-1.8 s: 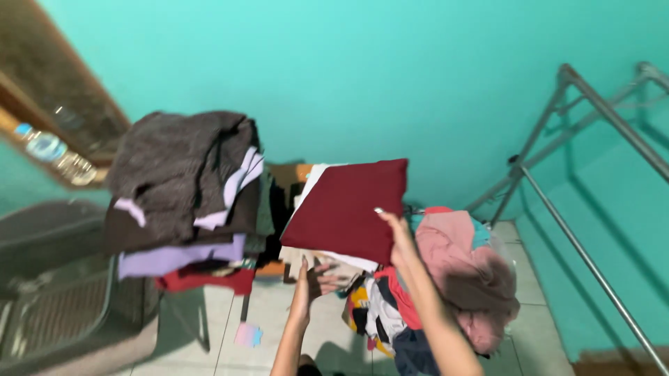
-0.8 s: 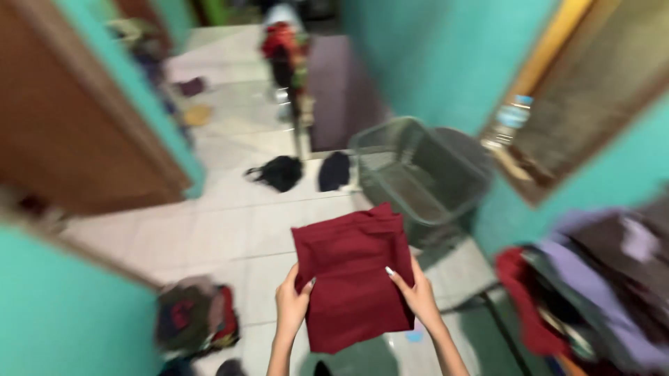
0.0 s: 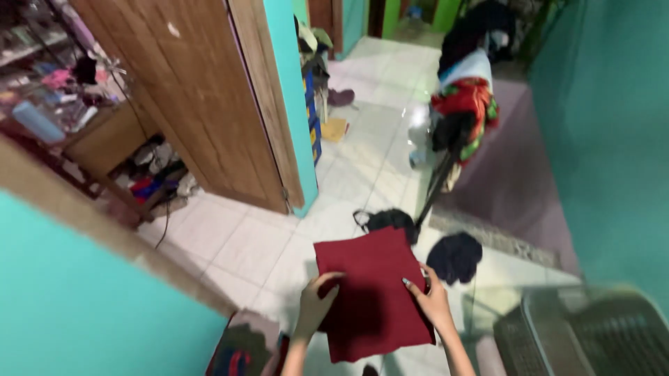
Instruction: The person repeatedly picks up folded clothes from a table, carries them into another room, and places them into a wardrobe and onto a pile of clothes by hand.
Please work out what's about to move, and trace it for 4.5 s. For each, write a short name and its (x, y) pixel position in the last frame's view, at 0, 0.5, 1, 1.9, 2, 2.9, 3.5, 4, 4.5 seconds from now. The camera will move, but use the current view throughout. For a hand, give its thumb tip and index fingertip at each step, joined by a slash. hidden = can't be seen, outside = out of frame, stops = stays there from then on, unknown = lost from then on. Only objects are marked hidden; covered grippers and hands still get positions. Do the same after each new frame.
folded maroon garment: (372, 295) (356, 167) (362, 95) (339, 29) (338, 28) (323, 35) (296, 37) (296, 37) hidden
left hand: (335, 285)/(339, 271) (334, 158)/(328, 142) (345, 82)/(344, 75) (325, 19)/(323, 12) (323, 16)/(320, 9) (318, 33)/(308, 37) (311, 29)/(303, 27) (329, 25)/(317, 27) (378, 50)/(378, 55)
right hand: (407, 281)/(416, 261) (381, 159)/(388, 146) (382, 90)/(390, 81) (353, 25)/(359, 25) (350, 24)/(354, 28) (325, 20)/(325, 22) (314, 40)/(312, 41) (322, 32)/(315, 35) (353, 60)/(347, 64)

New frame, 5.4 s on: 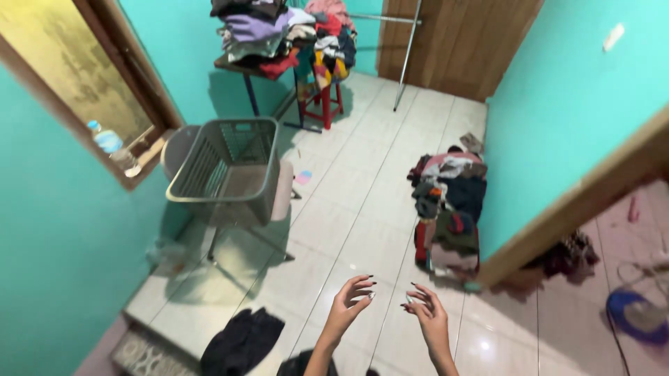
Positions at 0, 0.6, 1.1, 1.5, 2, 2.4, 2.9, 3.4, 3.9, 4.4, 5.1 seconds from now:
folded white garment: (300, 17) (300, 17) (300, 17) (300, 17) (300, 17) (300, 17) (291, 2) (315, 6) (327, 36) (341, 74) (374, 151)
left hand: (370, 298)/(367, 276) (342, 144)/(339, 137) (337, 68)/(335, 62) (324, 38)/(321, 35) (312, 21)/(310, 16) (298, 7)/(295, 4) (296, 8)/(289, 7) (309, 21)/(307, 27) (337, 64)/(328, 69) (365, 100)/(353, 106) (398, 170)/(417, 173)
right hand: (412, 302)/(415, 285) (381, 150)/(379, 144) (376, 82)/(375, 80) (353, 47)/(350, 45) (326, 28)/(323, 29) (300, 20)/(304, 20) (298, 4)/(294, 5) outside/(310, 1) (322, 17)/(315, 26) (322, 64)/(321, 73) (341, 166)/(340, 174)

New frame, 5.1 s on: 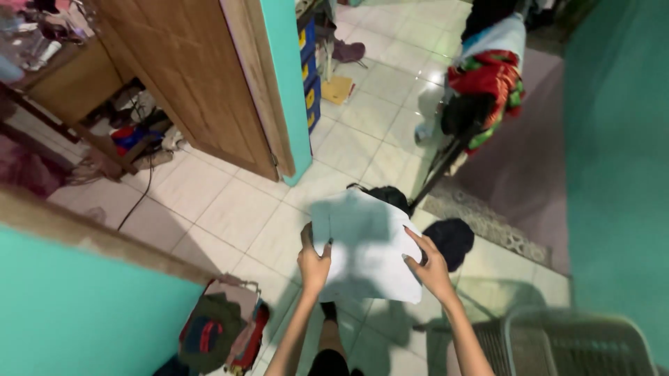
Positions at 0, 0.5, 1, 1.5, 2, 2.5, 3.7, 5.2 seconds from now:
folded white garment: (366, 247) (352, 120) (367, 25) outside outside outside hidden hidden
wooden door with metal lever handle: (188, 73) (188, 73) (188, 73) hidden hidden hidden hidden outside
left hand: (328, 241)/(309, 220) (323, 122)/(330, 110) (340, 41)/(343, 32) outside outside outside (273, 77)/(263, 82) (43, 54)/(32, 48)
right hand: (406, 259)/(408, 231) (389, 140)/(390, 121) (396, 52)/(395, 35) outside outside outside (264, 49)/(265, 61) (76, 5)/(75, 4)

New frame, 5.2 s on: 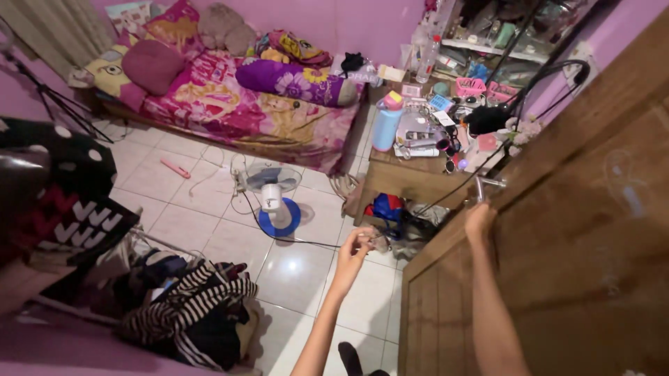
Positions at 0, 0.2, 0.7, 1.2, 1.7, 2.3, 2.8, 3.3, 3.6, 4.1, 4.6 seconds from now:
wooden door with metal lever handle: (559, 251) (555, 256) (481, 231) (405, 234) (357, 265) (398, 278) stops
left hand: (370, 244)/(372, 230) (356, 252)/(359, 238) (272, 335)/(274, 318) outside outside outside unknown
right hand: (479, 198)/(481, 194) (465, 197)/(466, 200) (359, 223)/(362, 224) (249, 326)/(250, 334) outside outside unknown

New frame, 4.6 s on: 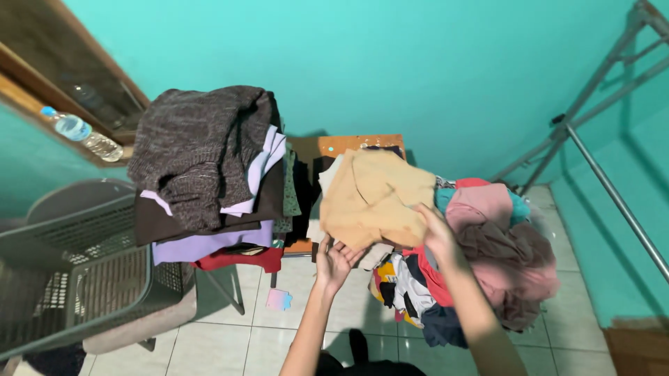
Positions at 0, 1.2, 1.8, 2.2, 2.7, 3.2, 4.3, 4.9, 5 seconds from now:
folded tan garment: (376, 198) outside outside outside outside outside outside hidden hidden
left hand: (329, 236)/(353, 233) outside outside outside outside outside unknown
right hand: (415, 207)/(410, 203) outside/(144, 370) outside outside outside outside outside unknown

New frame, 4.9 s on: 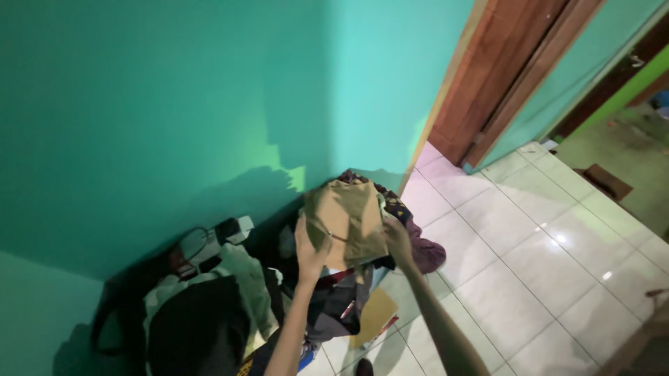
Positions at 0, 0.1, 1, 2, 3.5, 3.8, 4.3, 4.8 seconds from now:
left hand: (328, 237)/(303, 216) (335, 241)/(310, 221) outside unknown
right hand: (379, 231)/(382, 216) (378, 238)/(383, 224) outside unknown

